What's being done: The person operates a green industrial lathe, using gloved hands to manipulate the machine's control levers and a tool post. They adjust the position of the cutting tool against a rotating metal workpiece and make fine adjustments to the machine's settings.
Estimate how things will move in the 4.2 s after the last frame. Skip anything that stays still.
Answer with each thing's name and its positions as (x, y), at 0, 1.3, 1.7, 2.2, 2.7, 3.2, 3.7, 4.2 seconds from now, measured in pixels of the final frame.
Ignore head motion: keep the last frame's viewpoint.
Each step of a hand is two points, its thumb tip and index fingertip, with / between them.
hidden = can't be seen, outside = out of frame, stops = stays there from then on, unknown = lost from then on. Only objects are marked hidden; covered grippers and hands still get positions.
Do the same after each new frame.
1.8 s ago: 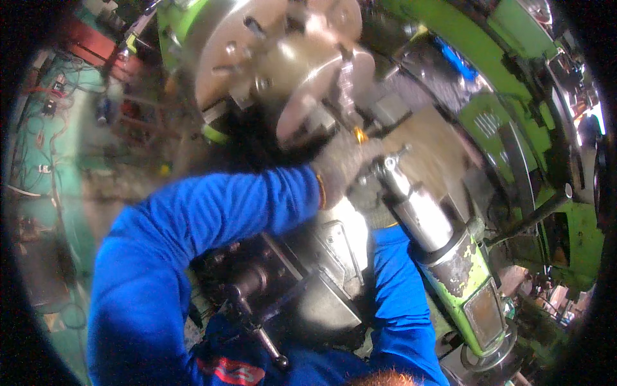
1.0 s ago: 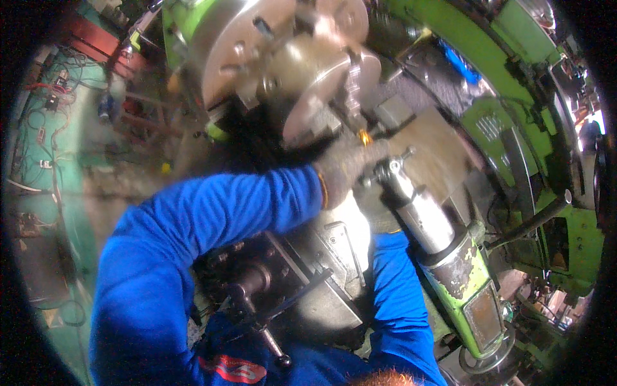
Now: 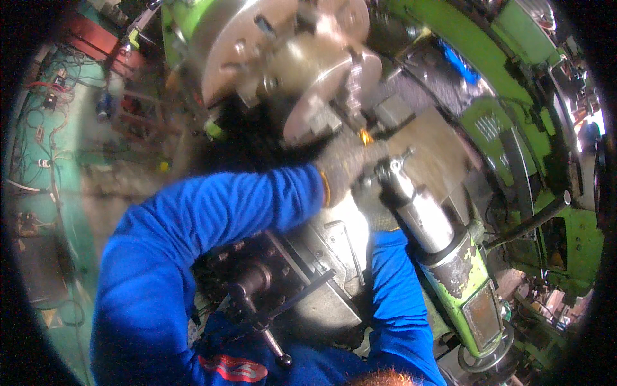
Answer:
left hand: (388, 156)/(391, 156) (390, 152)/(394, 154) (389, 146)/(395, 150) (400, 143)/(409, 143) (356, 184)/(369, 175) (396, 155)/(397, 151) (392, 152)/(393, 157) (382, 156)/(383, 154)
right hand: (390, 172)/(378, 165) (383, 178)/(377, 164) (388, 171)/(381, 163) (396, 175)/(381, 167) (394, 182)/(409, 156) (394, 172)/(407, 151) (403, 173)/(402, 153) (401, 170)/(400, 156)

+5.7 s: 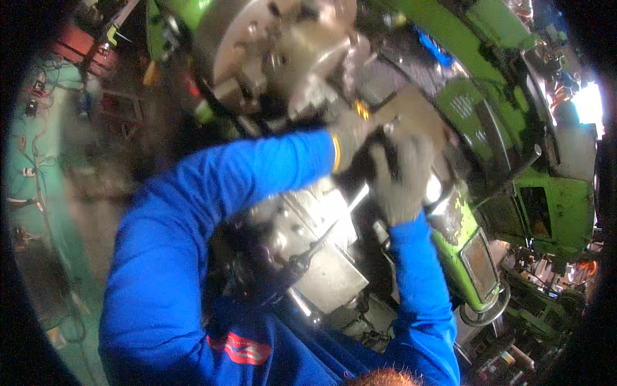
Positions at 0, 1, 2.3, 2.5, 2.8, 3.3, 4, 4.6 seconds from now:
tap wrench with gold spiral tap: (378, 128) (372, 132) (386, 135) (383, 133) (381, 123) (389, 130) (382, 129) (391, 134)
left hand: (361, 140)/(364, 132) (366, 129)/(367, 132) (354, 153)/(370, 140) (326, 176)/(330, 161) (333, 179)/(326, 164) (363, 164)/(375, 149) (370, 150)/(370, 154) (371, 145)/(377, 154)
right hand: (386, 150)/(392, 138) (373, 151)/(368, 142) (365, 193)/(362, 187) (413, 154)/(411, 150) (410, 106)/(404, 109) (404, 113)/(398, 114) (401, 119)/(399, 118) (413, 113)/(405, 116)

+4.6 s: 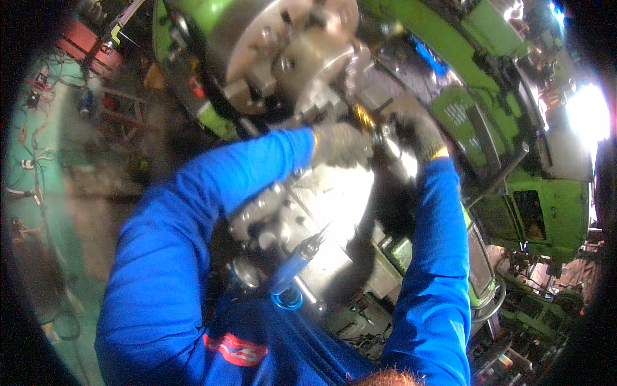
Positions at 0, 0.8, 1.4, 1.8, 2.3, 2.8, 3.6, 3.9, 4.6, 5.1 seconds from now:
tap wrench with gold spiral tap: (379, 131) (375, 130) (375, 129) (367, 126) (370, 126) stops
left hand: (360, 142)/(366, 151) (370, 147)/(360, 157) (361, 154)/(361, 157) (348, 155)/(343, 157) (353, 139)/(361, 146) (355, 145)/(355, 155) (285, 207)/(283, 177) (284, 214)/(285, 183) (256, 191)/(249, 172) (262, 207)/(255, 185)
right hand: (400, 110)/(392, 114) (394, 115)/(389, 118) (391, 117)/(384, 119) (389, 122)/(383, 120) (390, 122)/(381, 113) (389, 121)/(380, 115) (500, 254)/(508, 253) (484, 267)/(494, 264) (482, 257)/(485, 251) (483, 268)/(488, 260)

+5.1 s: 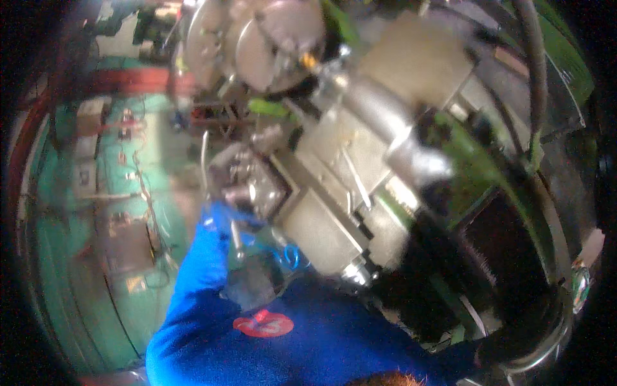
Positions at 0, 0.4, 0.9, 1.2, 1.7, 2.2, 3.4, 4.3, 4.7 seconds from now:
tap wrench with gold spiral tap: (323, 73) (323, 73) (323, 73) (323, 73) (323, 73) (358, 77) (346, 74) (324, 72) (324, 72)
tailstock handwheel: (536, 338) (528, 342) (533, 335) (554, 325) (552, 326) (545, 340) (546, 323) (541, 330) (554, 335)
left hand: (243, 170)/(245, 154) (244, 172)/(246, 153) (252, 162)/(248, 149) (251, 167)/(253, 154) (282, 113)/(301, 96) (353, 69)/(365, 78) (339, 85)/(347, 80) (251, 128)/(271, 115) (255, 154)/(266, 150)
right hand: (546, 289)/(558, 276) (555, 281)/(571, 272) (556, 272)/(570, 266) (577, 275)/(584, 262) (582, 275)/(584, 276) unknown

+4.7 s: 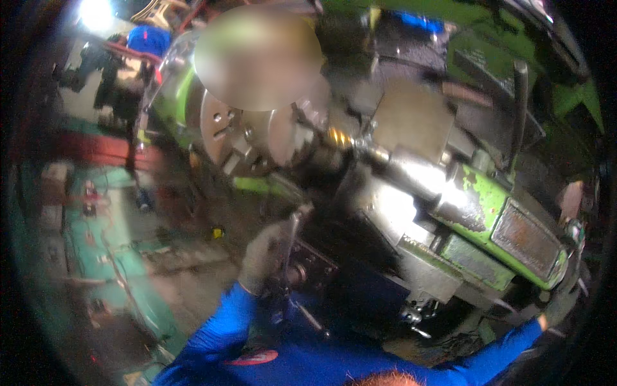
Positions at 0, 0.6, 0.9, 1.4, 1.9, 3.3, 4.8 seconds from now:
tailstock handwheel: (572, 267) (560, 274) (560, 274) (560, 274) hidden hidden hidden
L-shaped hex key: (380, 230) (380, 230) (376, 217) hidden hidden hidden hidden
left hand: (286, 232)/(290, 226) (295, 237)/(296, 226) (297, 233)/(300, 223) (299, 230)/(300, 222) (300, 238)/(299, 223) (285, 234)/(282, 221) (290, 238)/(294, 218)
right hand: (573, 272)/(579, 262) (531, 257)/(545, 249) (379, 226)/(386, 222) (366, 217)/(376, 205) (393, 163)/(391, 140) (356, 123)/(354, 114) (370, 135)/(344, 132)

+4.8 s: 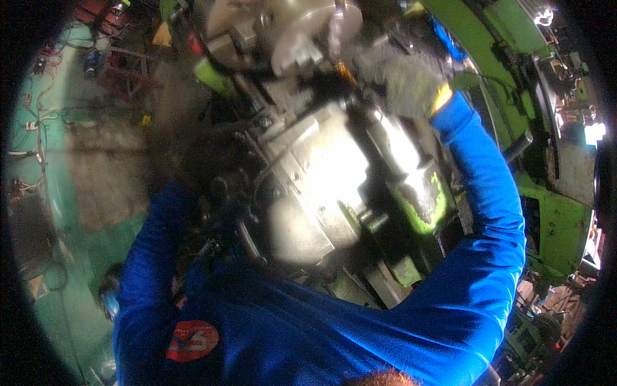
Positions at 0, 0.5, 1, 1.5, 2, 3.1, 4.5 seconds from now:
left hand: (240, 147)/(253, 127) (240, 145)/(253, 133) (244, 144)/(253, 138) (244, 142)/(252, 138) (235, 138)/(245, 138) (239, 141)/(243, 131) (236, 141)/(242, 133)
right hand: (377, 91)/(357, 73) (380, 91)/(354, 72) (367, 101)/(363, 71) (370, 95)/(370, 80) (396, 48)/(395, 43) (382, 82)/(374, 64) (379, 77)/(375, 77)

